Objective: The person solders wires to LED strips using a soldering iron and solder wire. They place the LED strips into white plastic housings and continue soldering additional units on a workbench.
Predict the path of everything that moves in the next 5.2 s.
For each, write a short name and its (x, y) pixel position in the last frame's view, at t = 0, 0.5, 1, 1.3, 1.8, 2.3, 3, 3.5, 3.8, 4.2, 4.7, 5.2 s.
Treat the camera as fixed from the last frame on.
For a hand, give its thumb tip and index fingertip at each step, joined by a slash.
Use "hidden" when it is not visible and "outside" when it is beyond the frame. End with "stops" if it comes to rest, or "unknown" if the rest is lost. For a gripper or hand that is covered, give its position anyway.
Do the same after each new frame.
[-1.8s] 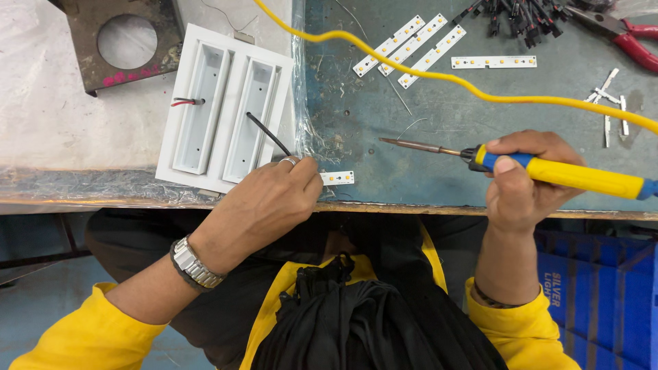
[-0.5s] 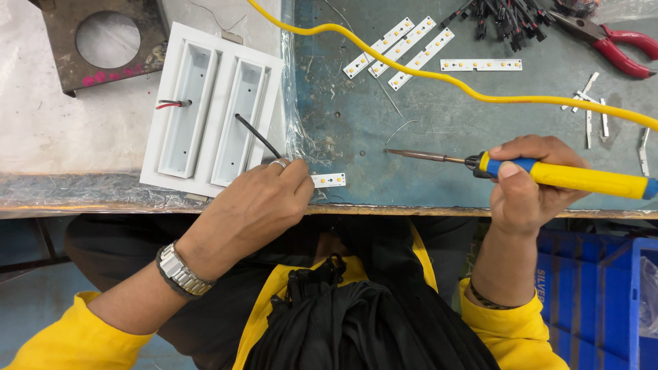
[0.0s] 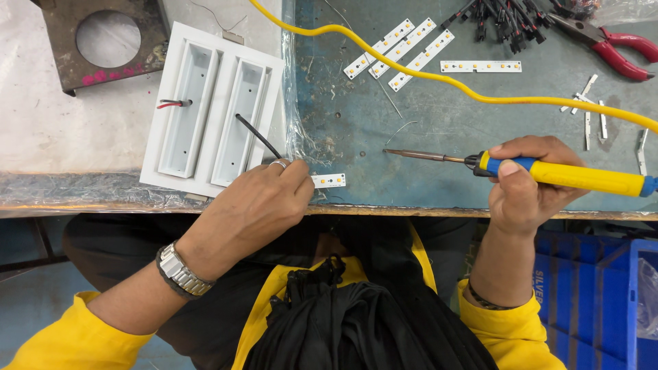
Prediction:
yellow and blue soldering iron: (522, 169) (530, 165) (519, 164) (533, 157) (469, 98) outside outside outside outside (475, 7) (512, 7) hidden
white plastic light housing: (212, 111) (212, 111) (212, 111) (212, 111) (212, 111) (212, 111) (212, 111) (212, 111) (212, 111) (212, 111) (213, 115) (213, 151)
white LED strip: (317, 181) (317, 181) (318, 181) (318, 181) (318, 177) (320, 180) (296, 186) (296, 186) (296, 186) (296, 186) (296, 186) (324, 161)
left hand: (290, 195)/(286, 194) (290, 198)/(291, 194) (288, 198)/(288, 195) (285, 200)/(285, 197) (270, 207)/(264, 205) (256, 213)/(249, 212) (143, 178)/(102, 148) (198, 113)/(192, 92) (228, 115)/(226, 98) (143, 58)/(155, 27) (218, 101)/(254, 71) (164, 103)/(168, 90)
right hand: (510, 165)/(544, 152) (523, 159)/(549, 152) (515, 159)/(535, 151) (536, 150)/(546, 144) (504, 83)/(469, 89) outside outside (432, 37)/outside (472, 34)/outside (473, 51)/outside (505, 54)/outside (503, 59)/(502, 10)

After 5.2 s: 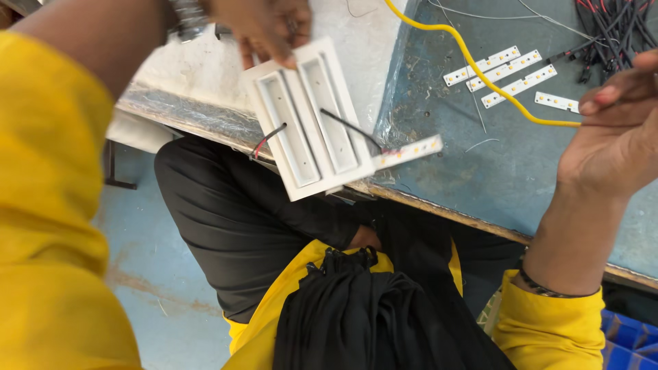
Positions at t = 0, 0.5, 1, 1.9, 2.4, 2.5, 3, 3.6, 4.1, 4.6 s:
yellow and blue soldering iron: hidden hidden hidden hidden hidden hidden hidden outside outside (653, 102)
white plastic light housing: (308, 118) (309, 87) (332, 74) (324, 80) stops
white LED strip: (405, 153) hidden hidden hidden hidden hidden hidden outside stops
white LED strip: (481, 66) (481, 66) (481, 66) (481, 66) (463, 76) (462, 78) (456, 92) (434, 171) (456, 171) (453, 162)
left hand: (294, 64)/(296, 56) (239, 94)/(243, 93) (283, 121)/(285, 119) (468, 136)/(451, 85) (473, 81)/(465, 75) unknown
right hand: (626, 93)/(635, 52) (623, 107)/(624, 70) (612, 126)/(609, 91) outside/(657, 82) unknown

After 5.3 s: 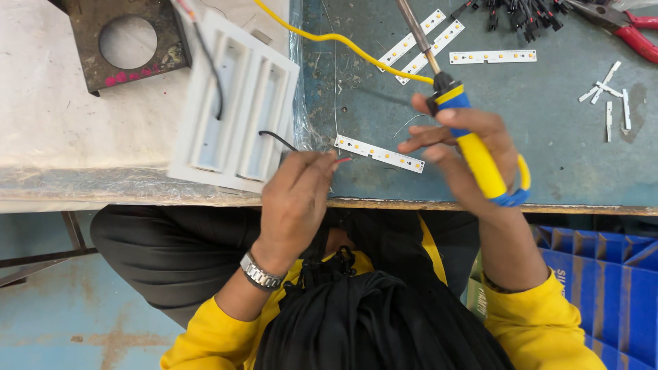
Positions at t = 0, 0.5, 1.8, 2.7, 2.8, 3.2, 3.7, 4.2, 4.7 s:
yellow and blue soldering iron: (455, 113) (407, 127) (492, 116) (506, 112) (509, 120) (496, 139) (495, 150) (501, 151) (500, 154)
white plastic light housing: (235, 105) (251, 108) (254, 109) (258, 112) (257, 107) (252, 111) (245, 114) (249, 114) (231, 109)
white LED strip: (185, 8) (229, 23) hidden (239, 19) (237, 21) (230, 30) hidden hidden hidden
white LED strip: (379, 153) (375, 152) (365, 167) stops
left hand: (332, 167)/(333, 150) (345, 168)/(346, 159) (346, 184)/(340, 174) (338, 185)/(330, 179) (338, 185)/(332, 177) (340, 180)/(335, 169) (331, 182)/(336, 164) (331, 183)/(338, 162) (319, 178)/(332, 160)
right hand: (429, 151)/(447, 115) (391, 165)/(392, 135) (506, 142)/(500, 98) (531, 105)/(506, 109) (530, 114)/(509, 119) (507, 136)/(499, 130) (503, 150)/(498, 138) (509, 150)/(504, 139) (508, 153)/(503, 142)

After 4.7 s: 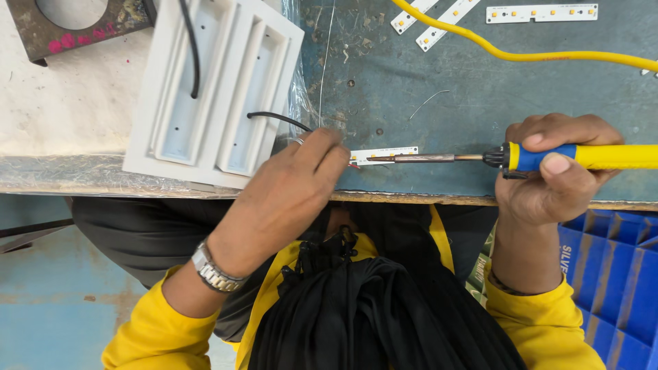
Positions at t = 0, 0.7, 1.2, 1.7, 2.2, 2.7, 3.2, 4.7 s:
yellow and blue soldering iron: (540, 157) (547, 156) (548, 160) (540, 160) (536, 160) (526, 165) (519, 174) (513, 202)
white plastic light housing: (214, 87) (230, 88) (238, 91) (230, 90) stops
left hand: (320, 179)/(335, 160) (338, 182)/(336, 168) (344, 180)/(345, 163) (336, 180)/(341, 160) (330, 178)/(338, 159) (328, 179)/(338, 160) (332, 179)/(337, 164) (335, 179)/(335, 164)
right hand: (551, 158)/(545, 143) (559, 155)/(549, 142) (558, 161)/(552, 145) (551, 160)/(542, 144) (545, 161)/(540, 145) (533, 165)/(527, 150) (521, 177)/(514, 160) (509, 208)/(504, 185)

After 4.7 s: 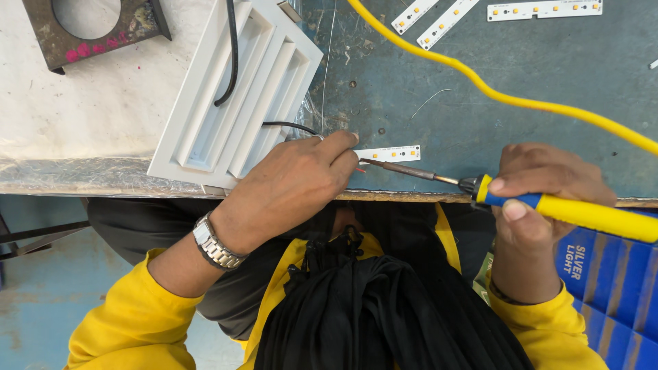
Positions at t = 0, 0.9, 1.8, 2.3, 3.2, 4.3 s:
yellow and blue soldering iron: (512, 197) (514, 198) (516, 222) (533, 197) (561, 159) (573, 161)
right hand: (507, 203)/(503, 181) (510, 203)/(504, 181) (509, 227)/(506, 202) (541, 199)/(534, 176) (567, 163)/(590, 152) (599, 167)/(599, 152)

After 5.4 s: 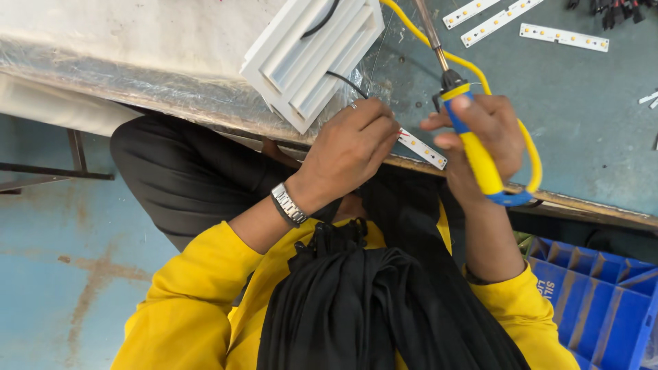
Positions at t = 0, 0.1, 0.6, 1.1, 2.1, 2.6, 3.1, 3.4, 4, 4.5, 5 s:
yellow and blue soldering iron: (460, 111) (448, 115) (458, 110) (475, 100) (426, 76) (452, 87) (460, 94) (461, 89) (465, 77) (466, 77) (510, 68)
white plastic light housing: (314, 51) (313, 54) (324, 44) (315, 42) (310, 42) (310, 42) (312, 40) (312, 38) stops
white LED strip: (409, 142) (406, 142) (410, 121) (407, 130) (404, 140) (395, 143) (395, 141) (400, 134) (407, 123) stops
left hand: (394, 138)/(390, 131) (393, 141)/(390, 133) (408, 108)/(408, 99) (398, 122)/(398, 114) (386, 131)/(386, 125) (388, 130)/(390, 121) (392, 127)/(395, 116) (397, 120)/(394, 112) (395, 125)/(392, 120) (396, 127)/(394, 124) (396, 130)/(390, 130)
right hand: (434, 139)/(458, 102) (419, 136)/(438, 108) (435, 135)/(448, 109) (443, 126)/(460, 111) (409, 118)/(420, 99) (419, 129)/(440, 109) (420, 134)/(452, 115) (417, 132)/(453, 109) (417, 124)/(455, 97) (416, 123)/(455, 94) (465, 105)/(506, 71)

